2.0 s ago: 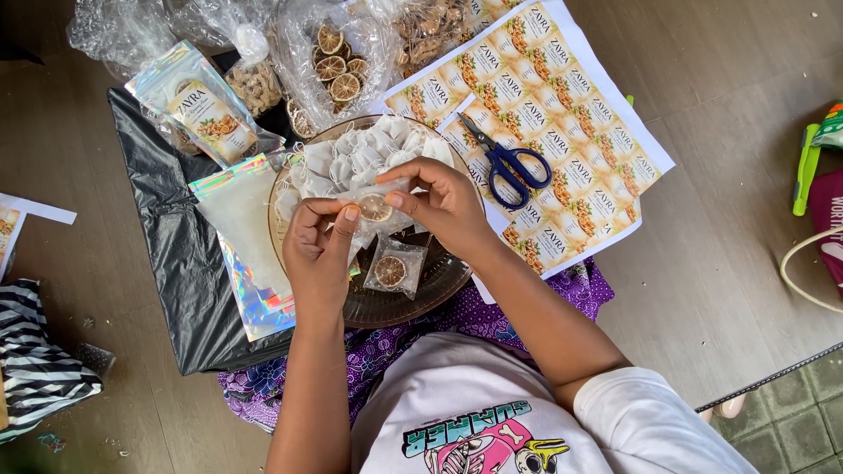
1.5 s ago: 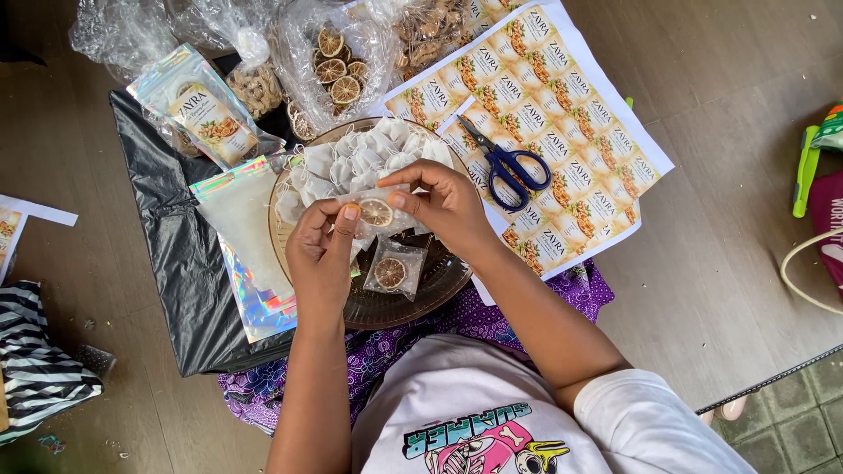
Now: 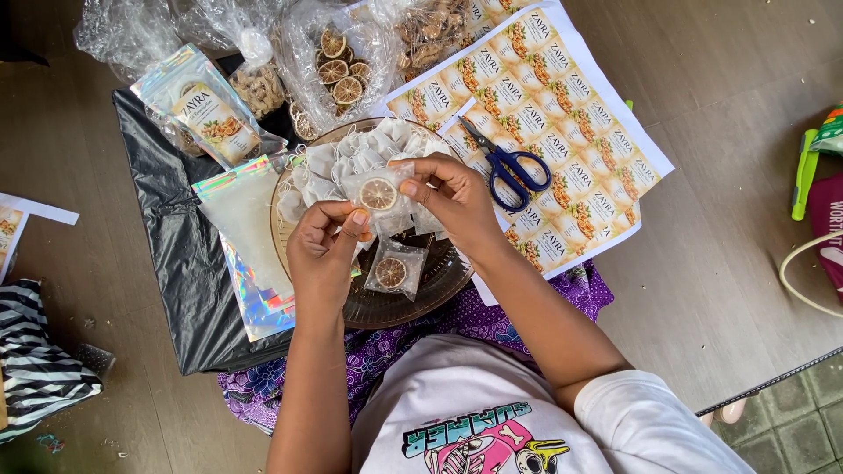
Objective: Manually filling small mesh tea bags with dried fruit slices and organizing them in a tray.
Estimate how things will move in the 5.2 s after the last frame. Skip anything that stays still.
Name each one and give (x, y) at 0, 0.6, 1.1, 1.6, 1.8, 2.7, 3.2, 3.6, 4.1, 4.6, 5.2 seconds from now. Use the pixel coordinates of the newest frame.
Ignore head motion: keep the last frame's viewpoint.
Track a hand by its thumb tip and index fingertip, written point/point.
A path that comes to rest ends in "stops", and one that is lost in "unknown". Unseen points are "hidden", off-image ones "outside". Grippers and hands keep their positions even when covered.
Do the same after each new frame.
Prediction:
clear sachet with tea bag and citrus slice: (378, 196) (369, 192) (367, 193) (371, 204) (368, 212) (375, 222) (356, 217) (372, 217) stops
left hand: (362, 214)/(360, 210) (352, 208)/(348, 202) (362, 213)/(351, 186) (344, 210)/(342, 198) (334, 207)/(338, 217) (404, 249)/(369, 214) (387, 229)/(359, 210) (347, 233)/(332, 202) (343, 219)/(340, 216) (325, 221)/(338, 201) (348, 228)/(345, 231)
right hand: (404, 186)/(402, 168) (405, 188)/(403, 178) (385, 207)/(370, 197) (388, 196)/(394, 193) (386, 206)/(390, 187) (361, 184)/(360, 185) (385, 188)/(389, 195) (395, 188)/(399, 197) (393, 193)/(396, 202) (396, 206)/(401, 206) (401, 208)/(407, 210)

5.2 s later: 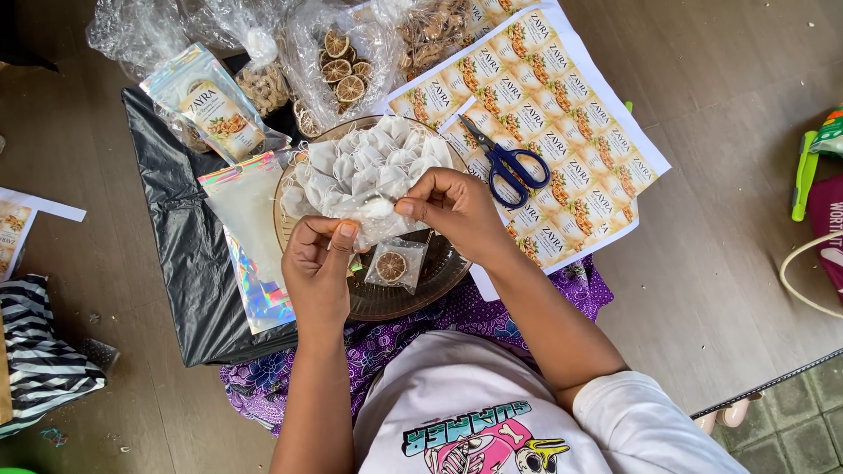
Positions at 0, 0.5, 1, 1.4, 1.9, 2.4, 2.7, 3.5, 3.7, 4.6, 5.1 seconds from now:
clear sachet with tea bag and citrus slice: (375, 217) (375, 227) (381, 229) (379, 229) (379, 223) (383, 231) (381, 232) (379, 217) (380, 217) (422, 257) (404, 246)
left hand: (349, 225)/(347, 228) (327, 218)/(339, 223) (357, 223)/(362, 218) (346, 220)/(357, 218) (349, 216)/(358, 203) (351, 217)/(363, 211) (349, 214)/(361, 208) (348, 218)/(353, 215) (349, 221)/(354, 215) (384, 270)/(370, 238) (363, 258)/(375, 227)
right hand: (402, 206)/(408, 207) (396, 212)/(402, 213) (392, 213)/(392, 213) (395, 212)/(391, 210) (395, 209)/(392, 200) (392, 211)/(388, 208) (395, 212)/(386, 206) (402, 210)/(401, 196) (404, 208)/(401, 195) (440, 236)/(436, 235) (418, 256)/(398, 223)

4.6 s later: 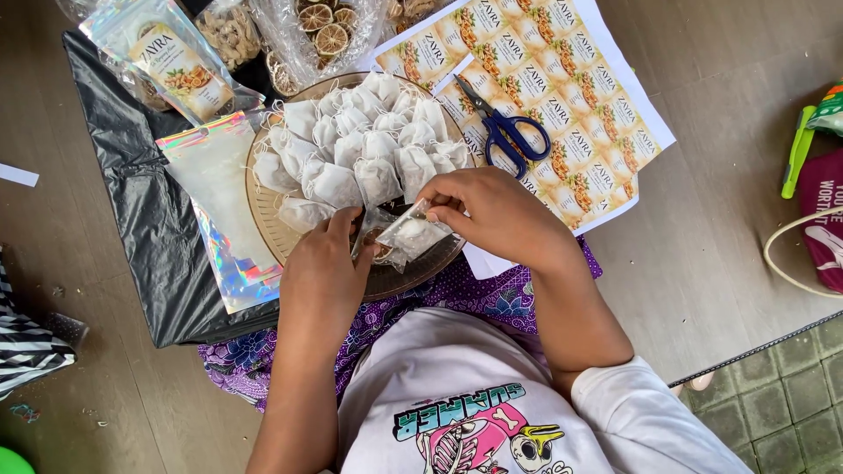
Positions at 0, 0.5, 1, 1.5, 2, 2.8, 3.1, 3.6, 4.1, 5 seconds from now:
clear sachet with tea bag and citrus slice: (414, 233) (395, 221) (388, 244) (402, 232) (381, 231) (396, 243) stops
clear sachet with tea bag and citrus slice: (377, 240) (373, 237) (365, 227) (375, 234) hidden hidden hidden hidden (370, 230) (370, 230)
frosted dotted plastic sachet: hidden hidden hidden hidden hidden (230, 253) (221, 252) (200, 240) (352, 186) (361, 185)
left hand: (372, 247)/(357, 212) (350, 233)/(363, 200) (350, 233)/(364, 199) (357, 224)/(366, 194) (256, 227)/(249, 214) (241, 230)/(222, 241) (217, 229)/(207, 234) (200, 224)/(186, 218) (332, 194)/(338, 187) (356, 192)/(348, 197)
right hand: (434, 211)/(429, 210) (411, 232)/(389, 196) (404, 250)/(396, 219) (415, 230)/(405, 205) (376, 238)/(372, 223) (290, 285)/(280, 265) (276, 289)/(262, 260) (284, 290)/(277, 257) (380, 182)/(384, 147) (381, 187)/(390, 181)

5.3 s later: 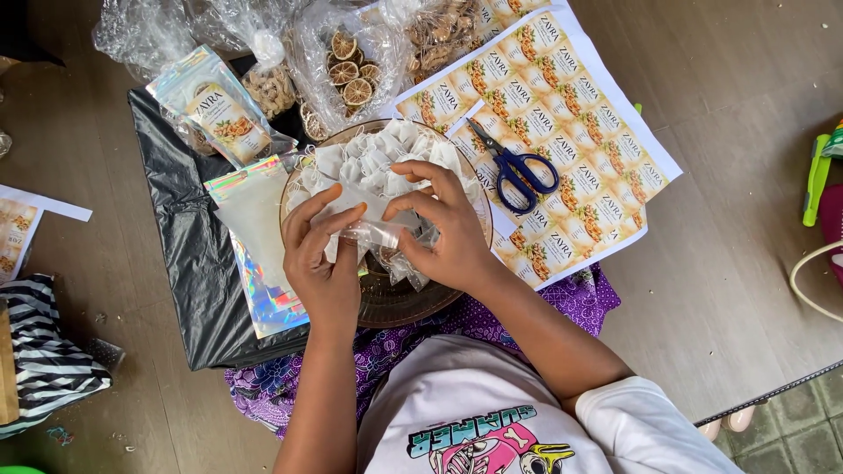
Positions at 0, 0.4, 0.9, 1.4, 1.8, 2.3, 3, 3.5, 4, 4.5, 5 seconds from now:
frosted dotted plastic sachet: (367, 224) (378, 200) (375, 218) (379, 207) (384, 214) (383, 221) (381, 190) (389, 199) (383, 218) (381, 217) (338, 201)
left hand: (351, 217)/(363, 204) (365, 229)/(382, 209) (369, 226)/(361, 206) (368, 224)/(362, 221) (369, 223)/(368, 211) (368, 221)/(385, 207) (383, 237)/(358, 192) (377, 231)/(357, 209) (389, 245)/(366, 176) (378, 244)/(388, 207) (314, 225)/(313, 219)
right hand: (394, 229)/(386, 218) (403, 222)/(382, 198) (394, 215)/(400, 210) (385, 227)/(401, 219) (377, 239)/(381, 223) (386, 230)/(384, 227) (378, 209)/(376, 211) (374, 230)/(383, 214) (381, 230)/(389, 227) (385, 250)/(391, 240) (415, 189)/(403, 155)

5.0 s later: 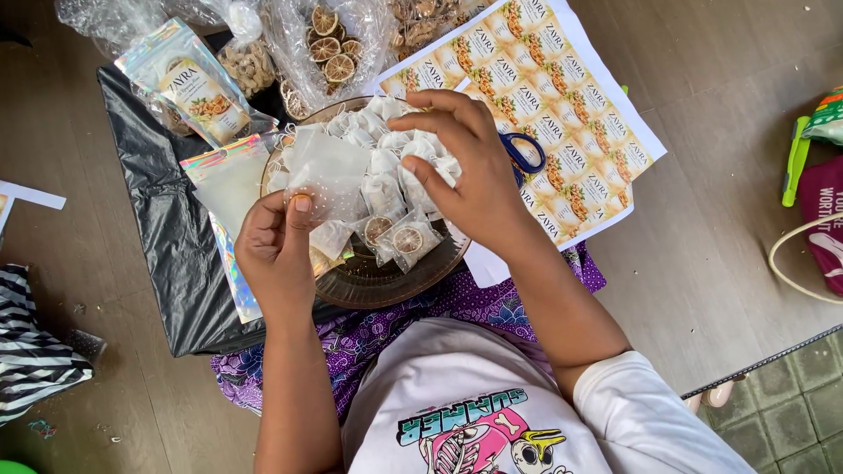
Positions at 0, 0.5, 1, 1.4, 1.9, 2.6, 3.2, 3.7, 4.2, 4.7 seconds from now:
frosted dotted plastic sachet: (328, 178) (337, 193) (417, 278) (417, 281) (400, 240) (373, 179) (363, 185) (367, 182) (374, 184) (375, 184)
white mesh tea bag: (331, 237) (331, 237) (319, 225) (313, 230) (340, 171) (406, 159) (381, 185) (384, 189) (380, 199) (384, 199)
left hand: (303, 201)/(302, 196) (307, 217)/(311, 214) (387, 284)/(393, 279) (387, 286)/(395, 281) (361, 258)/(365, 249) (338, 204)/(339, 194) (370, 211)/(351, 188) (373, 212)/(360, 185) stops
right hand: (407, 164)/(395, 127) (432, 178)/(421, 154) (342, 229)/(322, 203) (331, 241)/(318, 216) (338, 191)/(335, 145) (390, 167)/(424, 141) (378, 173)/(376, 165) (373, 198)/(370, 173) (369, 201)/(374, 198) (368, 213)/(364, 183)

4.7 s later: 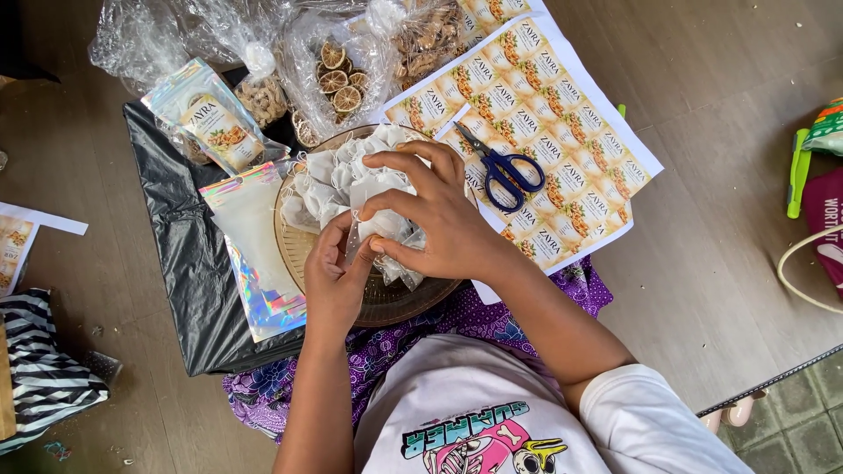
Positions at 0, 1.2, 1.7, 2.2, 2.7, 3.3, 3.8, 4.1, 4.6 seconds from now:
frosted dotted plastic sachet: (375, 211) (357, 219) (359, 221) (360, 222) (357, 218) (351, 211) (353, 207) (352, 205) (346, 203)
white mesh tea bag: (383, 226) (373, 230) (368, 238) (367, 239) (362, 234) (360, 218) (362, 214) (363, 213) (356, 215)
dried citrus slice: (333, 82) (333, 82) (333, 82) (333, 82) (333, 82) (333, 82) (346, 61) (336, 36) (330, 43)
left hand: (376, 238)/(366, 210) (346, 231)/(358, 216) (353, 235)/(360, 217) (346, 237)/(354, 219) (361, 241)/(350, 221) (361, 232)/(356, 208) (362, 228)/(357, 206) (363, 226)/(358, 203) (355, 224)/(348, 199)
right hand: (369, 239)/(364, 211) (363, 237)/(365, 214) (364, 240)/(372, 231) (372, 235)/(380, 228) (388, 203)/(381, 185) (364, 47)/(360, 50) (359, 61)/(353, 46) (348, 42)/(345, 24) (335, 43)/(334, 31)

